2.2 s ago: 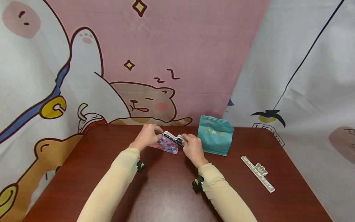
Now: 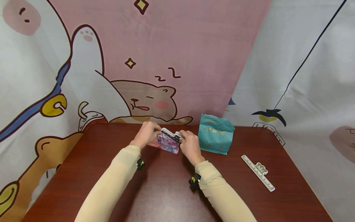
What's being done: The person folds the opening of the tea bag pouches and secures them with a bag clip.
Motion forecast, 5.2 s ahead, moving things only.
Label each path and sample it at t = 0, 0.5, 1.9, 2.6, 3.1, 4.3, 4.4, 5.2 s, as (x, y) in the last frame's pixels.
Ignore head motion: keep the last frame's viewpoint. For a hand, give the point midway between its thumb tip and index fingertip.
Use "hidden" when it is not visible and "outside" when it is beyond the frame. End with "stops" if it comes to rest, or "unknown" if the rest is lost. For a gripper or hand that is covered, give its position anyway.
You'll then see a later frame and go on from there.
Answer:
left hand: (166, 133) (165, 132) (164, 133) (165, 133) (163, 133) (174, 128) (177, 128) (190, 129)
right hand: (184, 136) (184, 135) (181, 133) (180, 133) (181, 133) (203, 137) (206, 137) (220, 135)

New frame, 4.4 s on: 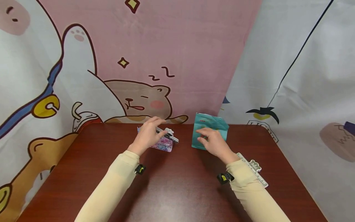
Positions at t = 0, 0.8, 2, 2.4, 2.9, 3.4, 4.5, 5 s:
left hand: (171, 127) (184, 128) (203, 127) (208, 125) (213, 122) (217, 122) (221, 120) (222, 119)
right hand: (200, 135) (214, 134) (228, 129) (229, 127) (230, 125) (230, 123) (227, 124) (227, 124)

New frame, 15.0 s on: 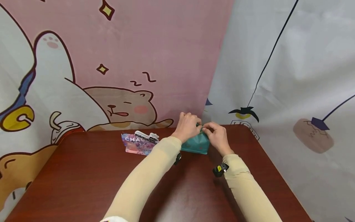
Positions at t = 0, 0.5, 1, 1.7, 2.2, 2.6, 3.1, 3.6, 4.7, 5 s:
right hand: (207, 128) (207, 129) (207, 129) (211, 132) (211, 132) stops

